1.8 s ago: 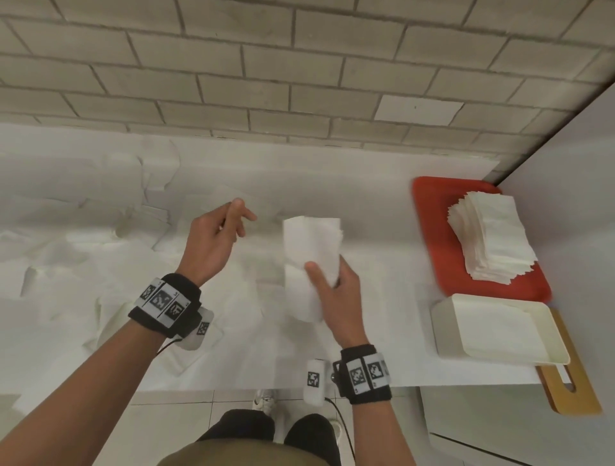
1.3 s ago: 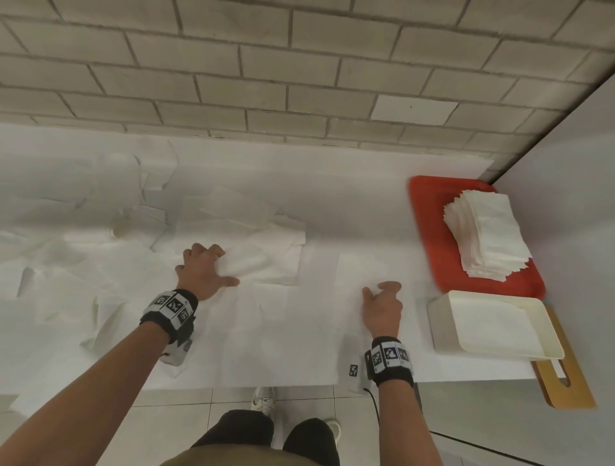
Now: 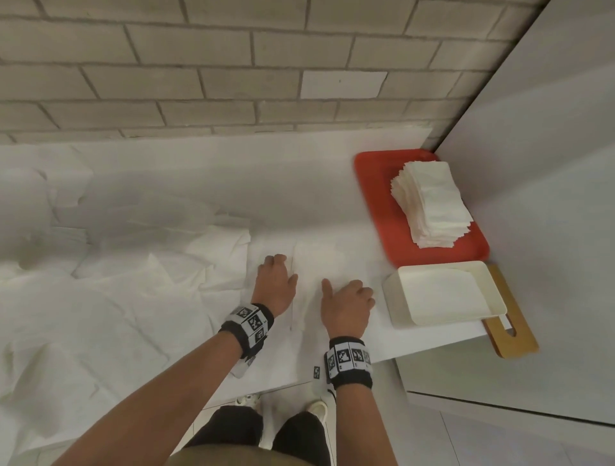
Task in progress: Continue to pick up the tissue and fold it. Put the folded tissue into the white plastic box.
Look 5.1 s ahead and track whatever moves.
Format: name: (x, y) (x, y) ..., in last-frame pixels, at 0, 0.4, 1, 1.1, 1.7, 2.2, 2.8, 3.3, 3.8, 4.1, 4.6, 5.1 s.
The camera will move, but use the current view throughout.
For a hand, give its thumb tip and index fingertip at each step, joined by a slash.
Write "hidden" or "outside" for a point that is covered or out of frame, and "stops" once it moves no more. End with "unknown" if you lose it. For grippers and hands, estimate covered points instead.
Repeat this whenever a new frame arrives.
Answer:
white folded tissues: (315, 279) (306, 278) (406, 277) (424, 279) (391, 288) (454, 280) (458, 293) (454, 292) (447, 292) stops
white folded tissues: (221, 252) (221, 252) (221, 252) (221, 252) (221, 252) (221, 252) (221, 252) (221, 252) (223, 236) (232, 241) (245, 260) (250, 279)
left hand: (293, 275)/(286, 261) (300, 268)/(295, 264) (361, 260)/(366, 267) (377, 262)/(380, 271) (362, 261)/(363, 273) (449, 254)/(432, 243) (425, 286)/(423, 263) (443, 294)/(431, 293) (237, 255)/(211, 225) (212, 227)/(213, 223) (217, 266)/(215, 263) (222, 270)/(225, 267)
right hand: (326, 281)/(351, 288) (324, 273)/(327, 284) (444, 257)/(451, 257) (464, 256)/(470, 248) (448, 277)/(435, 270) (468, 283)/(460, 263) (486, 287)/(500, 278) (459, 299)/(459, 278) (300, 268)/(299, 269) (229, 252)/(246, 258) (286, 237)/(295, 240) (301, 254)/(310, 249)

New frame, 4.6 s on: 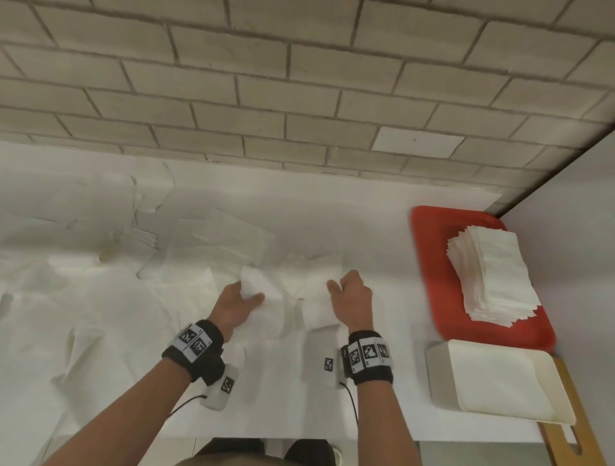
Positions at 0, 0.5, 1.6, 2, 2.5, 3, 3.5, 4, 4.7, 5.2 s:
white folded tissues: (288, 293) (289, 314) (283, 323) (283, 315) (279, 308) (294, 309) (282, 304) (303, 300) (285, 302) (297, 312)
left hand: (263, 295)/(261, 291) (267, 301)/(270, 298) (270, 301)/(273, 306) (269, 298)/(273, 304) (268, 283)/(264, 304) (279, 275)/(294, 281) (273, 279)/(279, 276) (269, 269)/(284, 274) (266, 274)/(279, 283) (275, 284)/(289, 291)
right hand: (334, 281)/(342, 286) (346, 302)/(356, 298) (318, 293)/(324, 289) (338, 274)/(343, 278) (345, 286)/(354, 295) (317, 270)/(314, 276) (332, 286)/(349, 274) (330, 266)/(328, 266) (363, 289)/(378, 272) (357, 281)/(357, 260)

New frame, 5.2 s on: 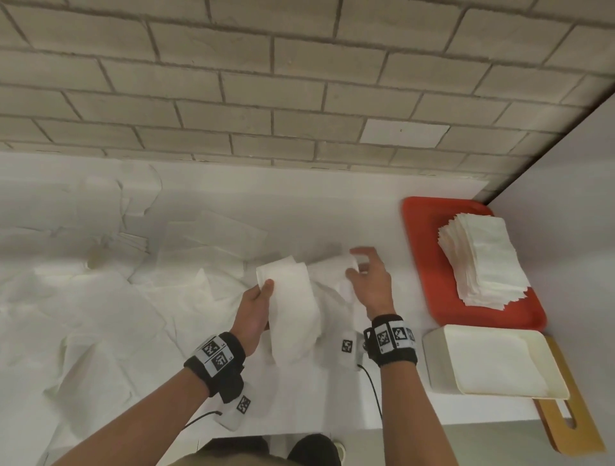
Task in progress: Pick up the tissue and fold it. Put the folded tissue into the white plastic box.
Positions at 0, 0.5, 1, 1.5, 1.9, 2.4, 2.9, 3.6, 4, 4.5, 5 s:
white folded tissues: (293, 307) (363, 322) (437, 369) (491, 374) (533, 379) (561, 390) (544, 364) (495, 363) (485, 361) stops
left hand: (270, 281)/(284, 287) (335, 299)/(354, 303) (393, 328)/(423, 325) (502, 344)/(482, 328) (541, 365)/(535, 333) (577, 365)/(566, 360) (495, 343)/(498, 328) (463, 365)/(476, 356) (431, 342)/(431, 336) (169, 246)/(151, 245) (185, 268)/(175, 248)
right hand: (352, 273)/(351, 252) (382, 342)/(389, 332) (447, 403)/(460, 403) (506, 406)/(511, 365) (550, 408)/(556, 401) (554, 410)/(597, 374) (584, 365)/outside (501, 388)/(511, 359) (519, 356)/(529, 348) (281, 286)/(289, 284) (239, 244)/(254, 239)

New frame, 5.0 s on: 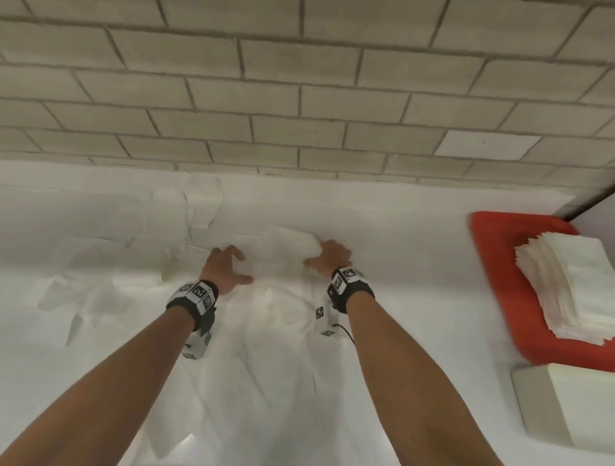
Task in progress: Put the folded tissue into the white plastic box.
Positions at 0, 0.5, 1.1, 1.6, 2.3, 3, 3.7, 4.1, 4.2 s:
white folded tissues: (285, 247) (266, 252) (278, 267) (340, 253) (299, 267) outside outside outside outside
left hand: (251, 284)/(240, 263) (230, 273)/(231, 270) (266, 266)/(267, 259) (265, 264)/(242, 252) (308, 236)/(301, 219) (409, 289)/(402, 288) outside (563, 418)/(530, 406) (527, 418)/(493, 407)
right hand: (303, 260)/(317, 255) (284, 254)/(290, 235) (274, 274)/(287, 235) (352, 243)/(354, 238) (297, 272)/(300, 265) outside outside outside outside/(598, 382)

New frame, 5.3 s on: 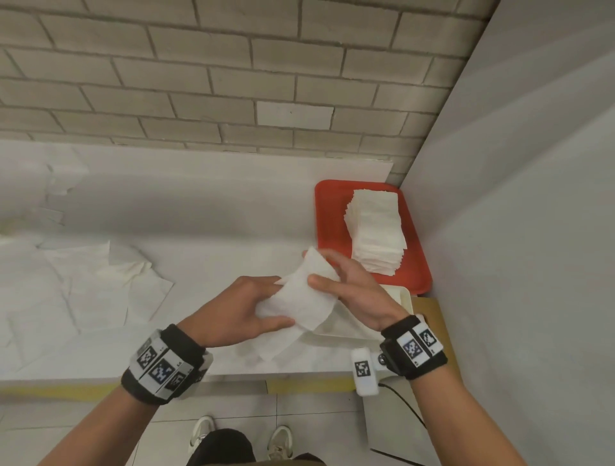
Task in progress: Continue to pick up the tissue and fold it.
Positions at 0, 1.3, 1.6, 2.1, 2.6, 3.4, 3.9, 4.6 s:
white folded tissues: (303, 298) (354, 311) (356, 312) (345, 313) (371, 317) stops
white folded tissue: (120, 269) (120, 269) (120, 269) (120, 269) (120, 269) (119, 234) (129, 239) (143, 236)
left hand: (296, 320)/(301, 304) (324, 312)/(328, 306) (345, 315)/(345, 312) (305, 300)/(313, 295) (108, 287)/(130, 233) (116, 214)/(115, 225) (124, 239)/(126, 236) (128, 240)/(125, 233)
right hand: (312, 275)/(307, 257) (384, 300)/(401, 289) (357, 316)/(369, 304) (359, 303)/(368, 290) (141, 285)/(174, 276) (191, 265)/(195, 270) (224, 289)/(243, 282) (189, 233)/(192, 244)

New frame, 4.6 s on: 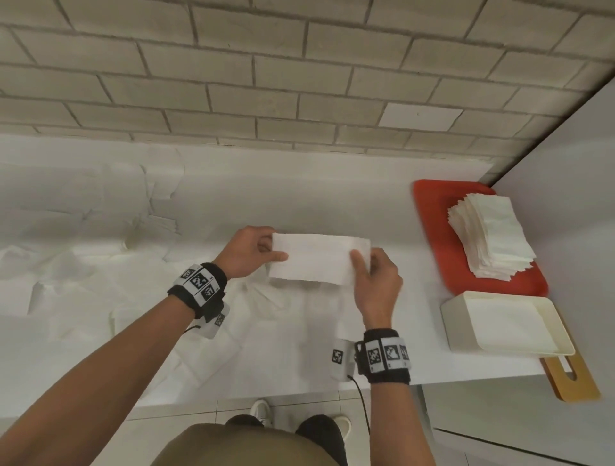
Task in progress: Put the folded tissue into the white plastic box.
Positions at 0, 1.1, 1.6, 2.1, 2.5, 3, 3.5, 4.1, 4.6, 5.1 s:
white folded tissue: (319, 258) (351, 306) (304, 282) (356, 276) (365, 297) (358, 305) (457, 307) (522, 326) (518, 329) (528, 331)
left hand: (286, 258)/(280, 250) (256, 313)/(242, 292) (297, 251)/(292, 267) (338, 264)/(330, 233) (340, 290)/(344, 283) (336, 303)/(334, 293) (435, 303)/(433, 287) (480, 308)/(493, 299) (486, 318)/(501, 315) (216, 283)/(223, 278)
right hand: (357, 252)/(359, 264) (299, 294)/(306, 278) (306, 313)/(309, 302) (383, 292)/(403, 277) (397, 298)/(396, 291) (374, 307)/(400, 309) (482, 311)/(498, 292) (552, 330)/(558, 311) (511, 325)/(522, 306) (325, 307)/(331, 310)

